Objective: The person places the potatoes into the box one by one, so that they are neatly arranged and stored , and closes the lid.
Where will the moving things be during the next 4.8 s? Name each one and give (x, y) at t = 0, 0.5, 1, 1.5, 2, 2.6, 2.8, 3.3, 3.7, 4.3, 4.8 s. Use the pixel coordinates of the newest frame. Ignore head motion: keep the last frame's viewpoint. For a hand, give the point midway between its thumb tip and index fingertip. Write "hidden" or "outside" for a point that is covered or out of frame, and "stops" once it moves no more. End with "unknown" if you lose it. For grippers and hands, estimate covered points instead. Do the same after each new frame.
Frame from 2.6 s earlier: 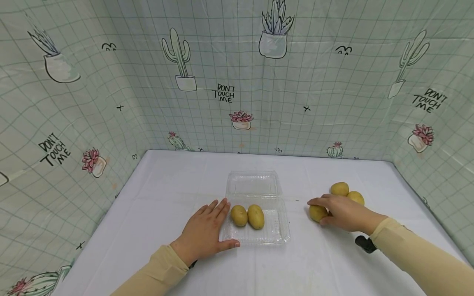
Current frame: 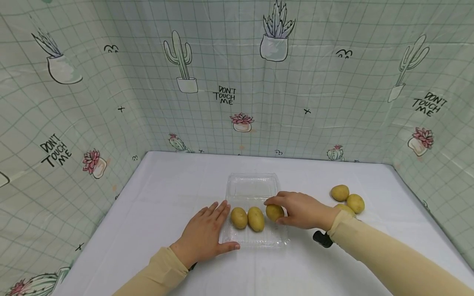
right hand: (273, 212) (271, 216) (271, 217) (271, 217) (273, 217) (272, 217) (272, 217) (273, 217) (273, 215) (281, 205) (303, 203)

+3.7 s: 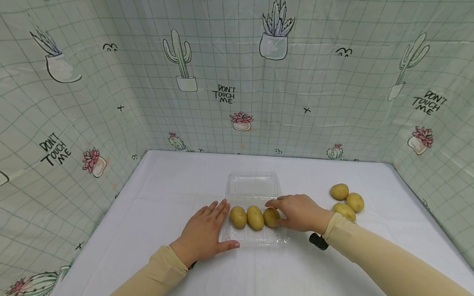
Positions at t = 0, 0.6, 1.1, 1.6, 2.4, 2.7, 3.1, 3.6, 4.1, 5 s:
right hand: (273, 214) (281, 204) (302, 202) (324, 203) (339, 206) (341, 208) (343, 211) (339, 211) (335, 212) (334, 213)

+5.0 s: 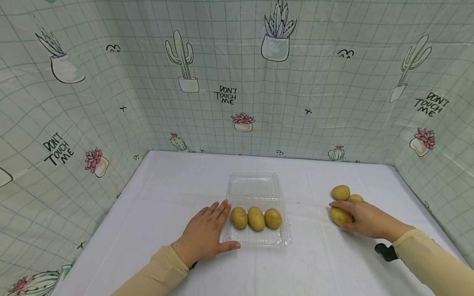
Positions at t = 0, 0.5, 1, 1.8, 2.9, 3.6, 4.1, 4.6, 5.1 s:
yellow potato: (341, 216) (340, 215) (331, 209) (306, 203) (264, 217) (253, 225) (248, 228) (246, 229) (244, 230)
right hand: (335, 215) (334, 212) (326, 207) (302, 203) (261, 217) (250, 225) (246, 226) stops

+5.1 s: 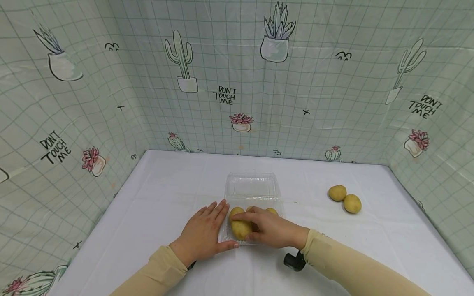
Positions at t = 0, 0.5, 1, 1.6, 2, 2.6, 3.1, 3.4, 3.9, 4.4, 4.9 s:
right hand: (241, 227) (241, 227) (241, 226) (240, 227) (241, 227) (246, 225) (255, 217) (268, 213) (299, 203) (327, 197) (339, 196)

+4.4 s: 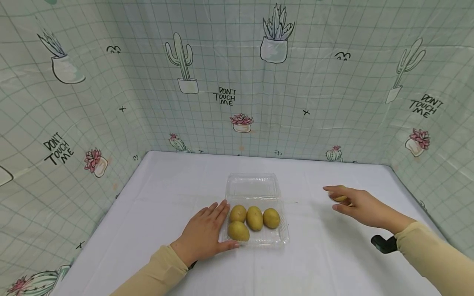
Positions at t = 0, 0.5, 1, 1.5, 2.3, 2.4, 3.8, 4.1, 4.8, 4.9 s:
yellow potato: (353, 204) (353, 204) (353, 204) (354, 204) (353, 205) (352, 205) (347, 210) (337, 208) (312, 205) (307, 206)
right hand: (327, 197) (339, 196) (347, 196) (349, 198) (348, 202) (347, 202) (339, 207) (330, 206) (306, 205) (301, 206)

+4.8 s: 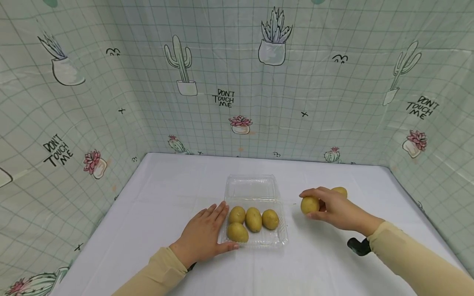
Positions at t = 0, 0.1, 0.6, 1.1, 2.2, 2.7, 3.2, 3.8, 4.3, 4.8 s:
yellow potato: (310, 206) (305, 206) (280, 215) (267, 225) (260, 231) (258, 231) stops
right hand: (304, 206) (300, 207) (275, 215) (262, 226) (256, 230) (255, 229) (255, 229) (255, 230) (255, 229) (259, 225)

